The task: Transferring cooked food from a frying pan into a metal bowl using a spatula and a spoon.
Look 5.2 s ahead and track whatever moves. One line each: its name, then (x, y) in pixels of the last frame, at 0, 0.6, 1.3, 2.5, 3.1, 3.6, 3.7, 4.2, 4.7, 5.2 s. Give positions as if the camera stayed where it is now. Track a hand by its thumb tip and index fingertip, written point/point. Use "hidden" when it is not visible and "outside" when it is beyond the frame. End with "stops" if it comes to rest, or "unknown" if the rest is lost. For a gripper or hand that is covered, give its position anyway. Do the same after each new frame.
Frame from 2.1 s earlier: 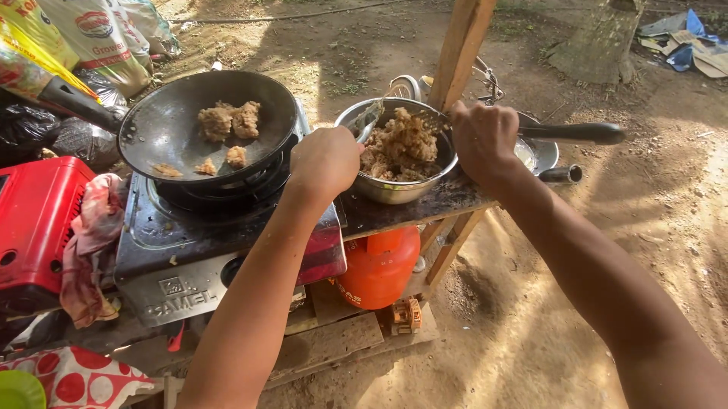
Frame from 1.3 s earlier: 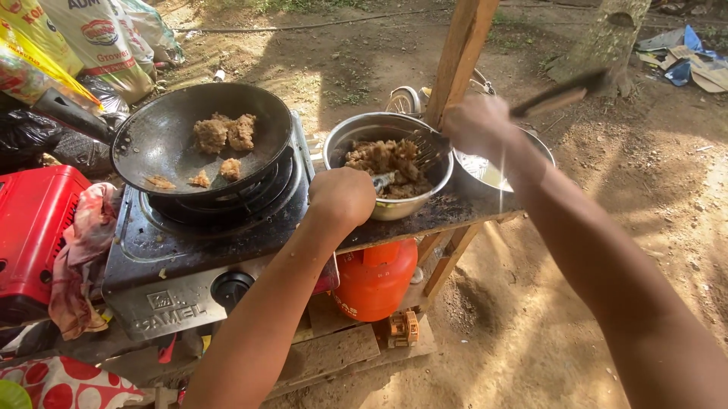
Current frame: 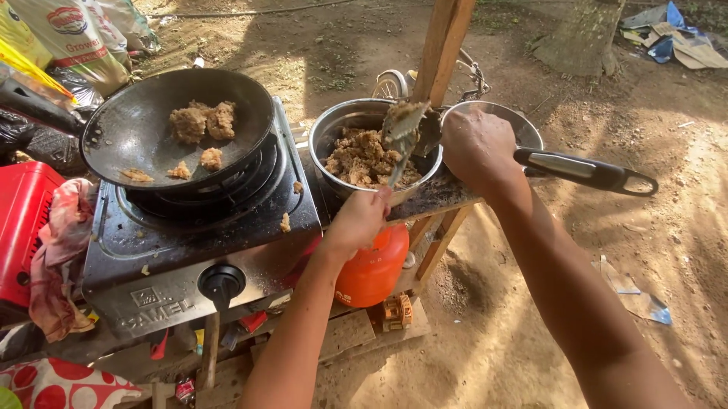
slotted spatula with black handle: (521, 157) (465, 178) (459, 158) (420, 125) (388, 68) (273, 65) (265, 77) (245, 62) (262, 38) (226, 94)
small metal turner: (396, 173) (354, 165) (358, 182) (371, 191) (325, 157) (44, 146) (29, 145) (18, 131) (2, 135) (12, 129)
clump of fried meat pieces: (204, 123) (204, 123) (204, 123) (204, 123) (204, 123) (204, 123) (204, 123) (165, 155) (157, 143) (155, 154)
left hand: (390, 187)/(389, 219) (346, 174)/(344, 195) (352, 206)/(345, 225) (362, 220)/(360, 254) (315, 200)/(325, 226) (10, 177)/(9, 174) (2, 173)/(3, 172) outside outside (3, 155)/outside
right hand: (456, 134)/(461, 147) (443, 134)/(441, 152) (440, 134)/(436, 133) (397, 129)/(404, 139) (365, 85)/(367, 91) (205, 79)/(218, 62) (215, 89)/(235, 96) (194, 85)/(230, 105) (205, 103)/(220, 104) (179, 123)/(205, 117)

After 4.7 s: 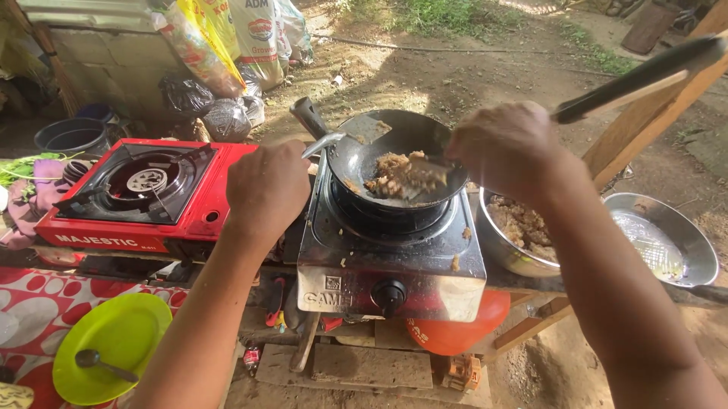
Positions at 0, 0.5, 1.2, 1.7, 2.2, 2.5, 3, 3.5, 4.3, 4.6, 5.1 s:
slotted spatula with black handle: (546, 120) (470, 149) (454, 165) (521, 120) (511, 93) (514, 95) (485, 117) (550, 112) (716, 234) (692, 252) (545, 163)
small metal turner: (316, 145) (321, 142) (321, 143) (324, 151) (339, 166) (343, 177) (339, 158) (399, 137) (519, 185) (560, 202) (359, 123)
clump of fried meat pieces: (398, 174) (382, 178) (371, 160) (401, 169) (397, 174) (397, 174) (372, 163) (428, 136) hidden hidden hidden
left hand: (305, 159)/(299, 162) (311, 160)/(299, 162) (309, 158)/(301, 158) (308, 166)/(298, 176) (308, 168)/(305, 169) (313, 157)/(308, 151) (314, 141)/(312, 151) (366, 107)/(361, 123) (529, 182)/(511, 179) (527, 170)/(515, 176) (334, 124)/(325, 138)
right hand: (460, 156)/(472, 160) (417, 160)/(443, 163) (400, 157)/(414, 169) (454, 136)/(470, 137) (480, 126)/(491, 122) (476, 138)/(491, 135) (429, 148)/(431, 146) (488, 135)/(488, 132) (675, 188)/(679, 210) (617, 200)/(613, 213) (520, 140)/(505, 134)

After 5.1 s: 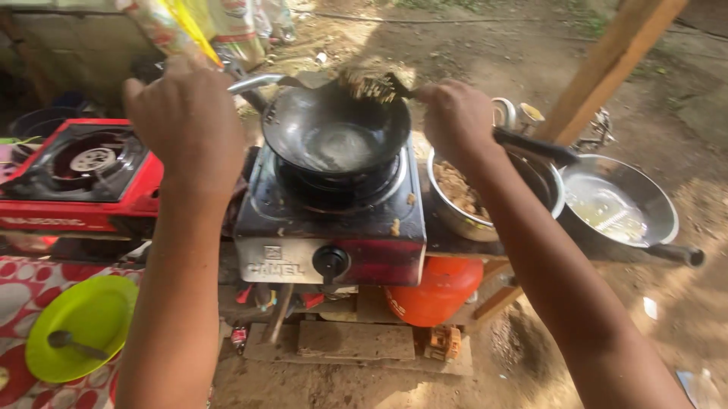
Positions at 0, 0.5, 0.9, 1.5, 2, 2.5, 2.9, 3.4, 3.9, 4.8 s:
slotted spatula with black handle: (461, 119) (419, 90) (448, 49) (403, 52) (411, 46) (423, 68) (427, 64) (410, 49) (392, 69) (382, 59)
small metal turner: (253, 82) (222, 98) (247, 104) (255, 103) (259, 123) (259, 131) (261, 141) (260, 119) (267, 92) (272, 114)
left hand: (222, 83)/(219, 98) (181, 106)/(189, 97) (221, 110)/(222, 109) (226, 109)/(230, 111) (230, 115)/(232, 125) (225, 127)/(231, 133) (227, 127)/(232, 133) (224, 110)/(223, 108) (226, 88)/(231, 96) (235, 107)/(240, 111)
right hand: (434, 96)/(422, 91) (375, 115)/(354, 115) (399, 95)/(384, 99) (375, 86)/(393, 98) (354, 100)/(363, 116) (366, 113)/(390, 127) (365, 105)/(363, 126) (355, 91)/(352, 114) (359, 104)/(376, 108) (353, 113)/(369, 105)

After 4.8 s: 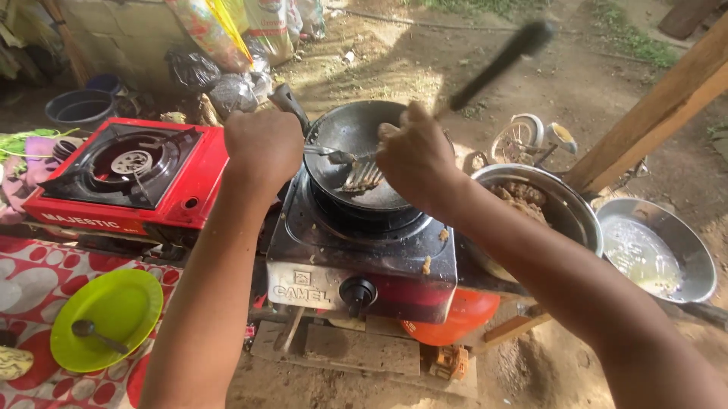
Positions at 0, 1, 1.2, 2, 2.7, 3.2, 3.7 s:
slotted spatula with black handle: (444, 110) (439, 68) (440, 67) (417, 91) (490, 118) (655, 265) (698, 355)
small metal turner: (316, 149) (300, 173) (293, 169) (268, 147) (248, 132) (466, 206) (554, 260)
left hand: (280, 141)/(283, 143) (264, 171)/(269, 175) (256, 169)/(261, 174) (221, 136)/(226, 144) (219, 146)/(226, 130) (445, 223)/(436, 214) (538, 275)/(518, 284)
right hand: (405, 161)/(424, 156) (403, 91)/(415, 93) (402, 110)/(413, 102) (392, 133)/(419, 148) (424, 136)/(425, 135) (588, 220)/(599, 222) (648, 292)/(653, 301)

